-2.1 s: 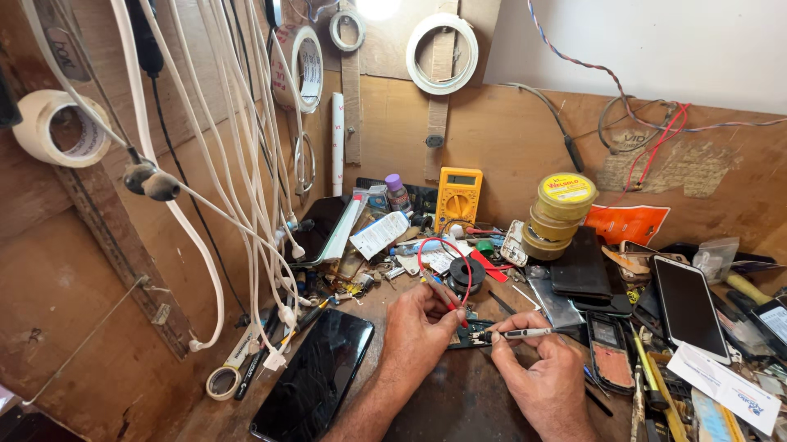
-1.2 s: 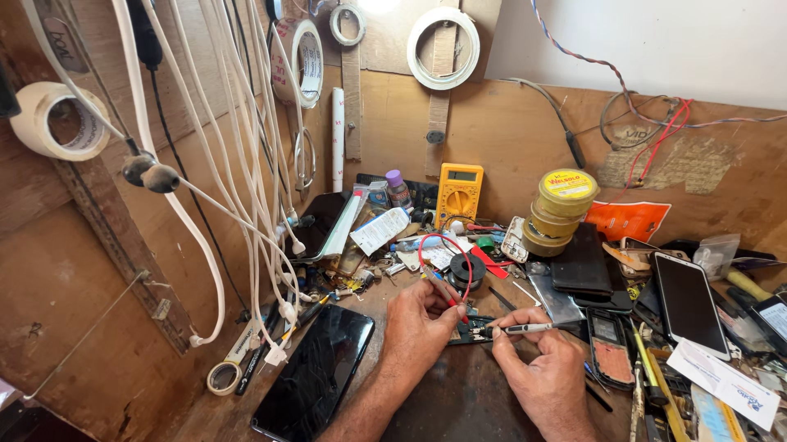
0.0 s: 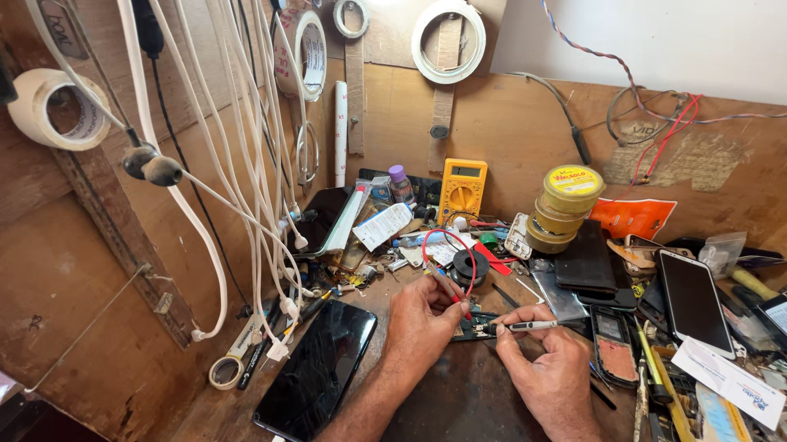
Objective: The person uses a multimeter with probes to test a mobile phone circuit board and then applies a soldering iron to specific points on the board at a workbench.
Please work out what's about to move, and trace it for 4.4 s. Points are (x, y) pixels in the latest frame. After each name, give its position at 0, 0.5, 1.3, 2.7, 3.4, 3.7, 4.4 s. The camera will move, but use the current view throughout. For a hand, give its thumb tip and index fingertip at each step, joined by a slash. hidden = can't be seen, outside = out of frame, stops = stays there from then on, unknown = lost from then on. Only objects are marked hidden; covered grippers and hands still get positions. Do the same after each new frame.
red multimeter probe: (450, 290) (451, 290) (450, 290) (449, 289) (446, 290) (446, 291) (474, 284)
black and grey multimeter probe: (528, 325) (529, 326) (529, 326) (529, 325) (548, 320) (547, 321) (499, 299)
left hand: (465, 306)/(459, 297) (465, 307)/(459, 297) (465, 307)/(460, 298) (465, 306)/(460, 296) (462, 307)/(458, 298) (462, 308)/(458, 297) (496, 309)/(492, 306)
right hand: (502, 331)/(503, 331) (503, 332)/(505, 329) (502, 331)/(505, 327) (503, 333)/(507, 327) (518, 323)/(524, 317) (516, 324)/(523, 315) (499, 333)/(499, 315)

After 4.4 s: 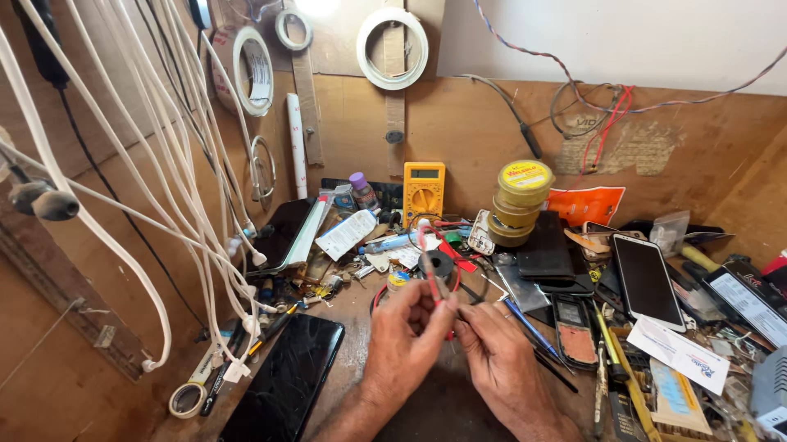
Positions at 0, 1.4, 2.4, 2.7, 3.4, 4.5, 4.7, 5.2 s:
red multimeter probe: (432, 280) (369, 248) stops
black and grey multimeter probe: (456, 292) (359, 255) stops
green phone circuit board: (438, 327) (438, 327) (438, 327) (438, 327) (438, 327) (438, 297) stops
purple soldering iron: hidden outside outside outside (515, 326) (541, 294) (550, 317) (533, 325)
left hand: (452, 301)/(449, 299) (691, 391)/(726, 297) outside outside (520, 313)/(533, 324) (429, 313)/(422, 280) (427, 312)/(421, 279) (423, 308)/(418, 275)
right hand: (457, 324)/(456, 307) (695, 376)/(725, 335) outside outside (523, 416)/(552, 361) (539, 298)/(530, 282) (530, 304)/(531, 307) (510, 322)/(504, 307)

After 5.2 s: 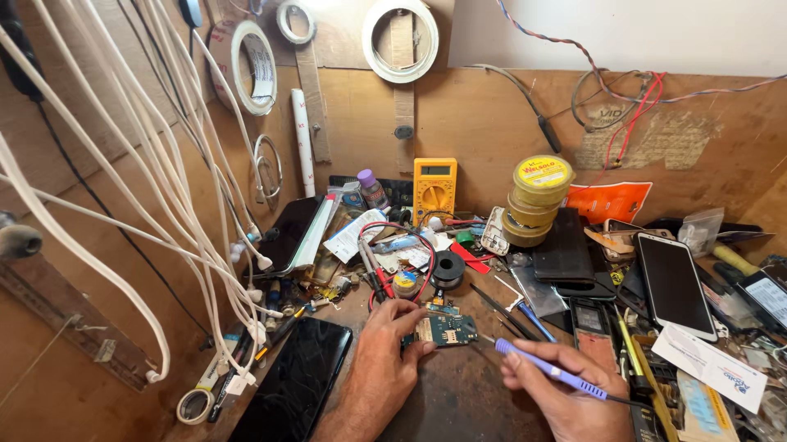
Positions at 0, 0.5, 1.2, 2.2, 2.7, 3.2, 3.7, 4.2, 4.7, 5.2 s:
right hand: (522, 361)/(515, 343) (516, 355)/(512, 348) (506, 360)/(507, 352) (509, 360)/(507, 351) (506, 364)/(505, 351) (505, 363)/(503, 352) (505, 365)/(505, 354) (502, 368)/(503, 355) (512, 361)/(510, 345) (518, 350)/(517, 342)

